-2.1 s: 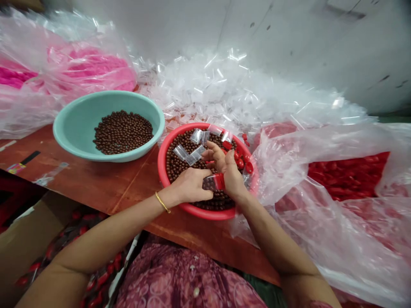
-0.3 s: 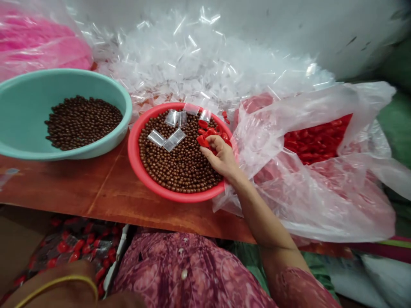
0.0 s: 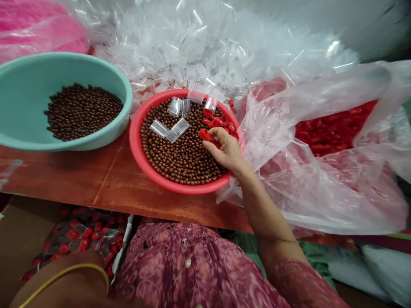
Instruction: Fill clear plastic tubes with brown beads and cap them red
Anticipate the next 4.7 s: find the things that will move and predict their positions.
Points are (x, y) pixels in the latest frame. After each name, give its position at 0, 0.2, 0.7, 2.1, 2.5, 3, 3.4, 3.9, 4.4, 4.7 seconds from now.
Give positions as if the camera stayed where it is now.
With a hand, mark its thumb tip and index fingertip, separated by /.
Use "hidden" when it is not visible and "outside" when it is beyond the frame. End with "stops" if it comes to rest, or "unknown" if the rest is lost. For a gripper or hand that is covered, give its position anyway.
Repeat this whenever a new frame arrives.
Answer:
clear plastic tube: (159, 129) (159, 129) (159, 129) (171, 141) (193, 144) (190, 145) (187, 146) (185, 150) (185, 156) (191, 159)
red plastic cap: (205, 135) (206, 135) (207, 134) (211, 132) (214, 131) (212, 129) (193, 138) (191, 141) (191, 152) (198, 156)
right hand: (204, 142)/(206, 138) (204, 141)/(206, 138) (205, 141)/(207, 139) (209, 139)/(210, 136) (212, 138)/(214, 136) (211, 135)/(209, 133) (199, 144)/(188, 133) (195, 148)/(183, 135) (192, 161)/(186, 147) (207, 114)/(175, 126)

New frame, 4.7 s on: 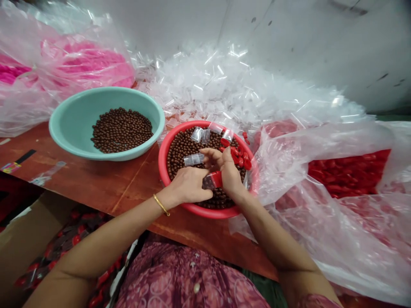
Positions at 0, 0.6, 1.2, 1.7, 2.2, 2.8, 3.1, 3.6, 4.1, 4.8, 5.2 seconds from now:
clear plastic tube: (209, 181) (191, 185) hidden hidden hidden hidden hidden hidden hidden hidden hidden
red plastic cap: (217, 180) (199, 183) hidden hidden hidden hidden hidden hidden hidden hidden hidden
clear plastic tube: (191, 160) (191, 160) (191, 160) (195, 159) (201, 160) (205, 161) (206, 161) (210, 162) (203, 166) (208, 171) (206, 168)
red plastic cap: hidden hidden hidden hidden hidden hidden (246, 163) (238, 151) (235, 153) (218, 163) (214, 163)
clear plastic tube: (200, 158) (200, 158) (200, 158) (202, 159) (211, 160) (213, 141) stops
left hand: (208, 189)/(204, 187) (196, 189)/(187, 189) (163, 177)/(161, 171) (192, 161)/(189, 158) (205, 164)/(196, 157) (187, 161)/(183, 160) (201, 167)/(201, 169) (214, 170)/(216, 160) (209, 171)/(210, 167) (211, 177)/(215, 172) (212, 171)/(211, 172)
right hand: (231, 146)/(199, 150) (235, 147)/(214, 148) (244, 163)/(241, 159) (203, 155)/(207, 164) (208, 155)/(217, 164) (238, 137)/(235, 152) (246, 147)/(234, 160) (240, 155)/(234, 157) (233, 157)/(235, 157) (224, 166)/(229, 167) (220, 174)/(214, 161)

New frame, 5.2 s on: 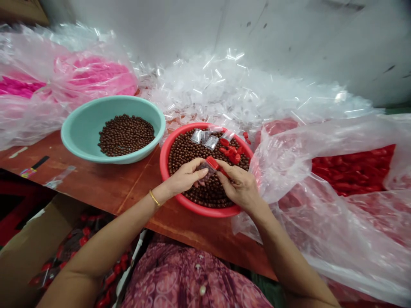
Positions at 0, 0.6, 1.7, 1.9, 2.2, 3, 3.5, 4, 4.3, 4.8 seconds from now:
clear plastic tube: (206, 169) (202, 176) (207, 187) (202, 188) (104, 225) hidden hidden hidden hidden hidden
red plastic cap: (213, 163) (212, 174) (212, 188) (209, 185) (109, 219) hidden hidden hidden hidden hidden
clear plastic tube: (197, 136) (197, 136) (197, 136) (197, 136) (197, 136) (201, 134) (207, 147) (214, 163) (212, 172) (208, 171)
red plastic cap: hidden hidden hidden hidden hidden (248, 155) (249, 155) (242, 155) (236, 156) (224, 158)
left hand: (211, 170)/(210, 172) (201, 185)/(202, 181) (206, 190)/(206, 184) (202, 188)/(197, 187) (112, 219)/(107, 228) (195, 136)/(197, 139) (204, 172)/(202, 177) (215, 172)/(220, 166) (216, 180)/(215, 174) (213, 175)/(210, 176)
right hand: (219, 174)/(213, 161) (218, 187)/(210, 171) (207, 162)/(197, 153) (228, 151)/(207, 150) (243, 155)/(235, 148) (242, 156)/(239, 155) (243, 156)/(240, 155) unknown

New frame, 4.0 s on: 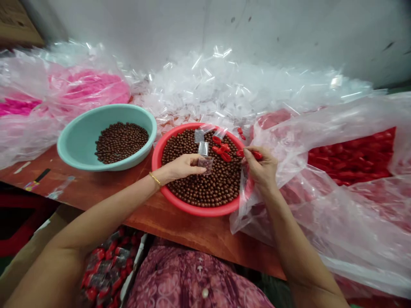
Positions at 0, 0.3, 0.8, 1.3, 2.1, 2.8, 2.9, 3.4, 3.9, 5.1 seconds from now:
clear plastic tube: (205, 163) (202, 172) (197, 171) (195, 170) (195, 168) (194, 173) (195, 175) (199, 187) (101, 232) hidden
red plastic cap: (231, 153) (224, 154) (212, 157) (213, 164) (204, 160) (201, 169) (202, 172) (204, 186) (109, 225) hidden
clear plastic tube: (203, 148) (203, 148) (203, 148) (203, 148) (203, 148) (203, 148) (203, 148) (203, 148) (203, 148) (209, 168)
left hand: (206, 172)/(211, 166) (206, 180)/(206, 174) (201, 175)/(200, 176) (197, 172)/(199, 174) (201, 173)/(197, 174) (201, 183)/(195, 179) (201, 185)/(195, 183) (200, 192)/(198, 187) (105, 230)/(103, 235) (200, 172)/(197, 175)

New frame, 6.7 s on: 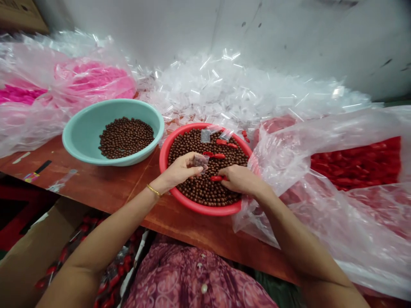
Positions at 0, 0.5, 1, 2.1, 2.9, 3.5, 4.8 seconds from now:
clear plastic tube: (201, 160) (200, 160) (201, 165) (200, 165) (197, 164) (190, 164) (202, 176)
red plastic cap: (216, 178) (213, 168) (212, 157) (217, 158) (203, 157) (195, 161) (209, 173)
red plastic cap: hidden hidden hidden (227, 170) (224, 163) (207, 174) hidden
left hand: (205, 171)/(207, 162) (204, 169)/(206, 160) (205, 175)/(209, 168) (200, 175)/(204, 169) (200, 172)/(200, 169) (197, 177)/(198, 169) (203, 182)/(200, 179)
right hand: (223, 178)/(222, 182) (212, 172)/(210, 172) (207, 163)/(203, 160) (219, 162)/(213, 161) (207, 162)/(210, 161) (199, 174)/(193, 154) (224, 145)/(199, 146)

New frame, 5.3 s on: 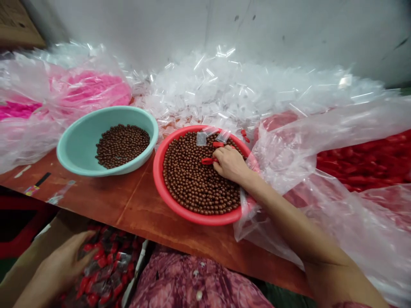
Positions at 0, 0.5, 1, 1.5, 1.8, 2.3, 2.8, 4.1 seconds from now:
clear plastic tube: (202, 138) (206, 134) (207, 147) (210, 164) (198, 168) (196, 173) (195, 180) (203, 190)
red plastic cap: (207, 161) (227, 153) (232, 150) (233, 151) (228, 157) (203, 164) (201, 171) (209, 188)
right hand: (215, 161)/(214, 159) (229, 160)/(223, 161) (230, 156)/(227, 158) (232, 158)/(231, 160) (231, 155)/(223, 159) (206, 173)/(197, 161) (205, 179)/(195, 168) (204, 151)/(189, 149)

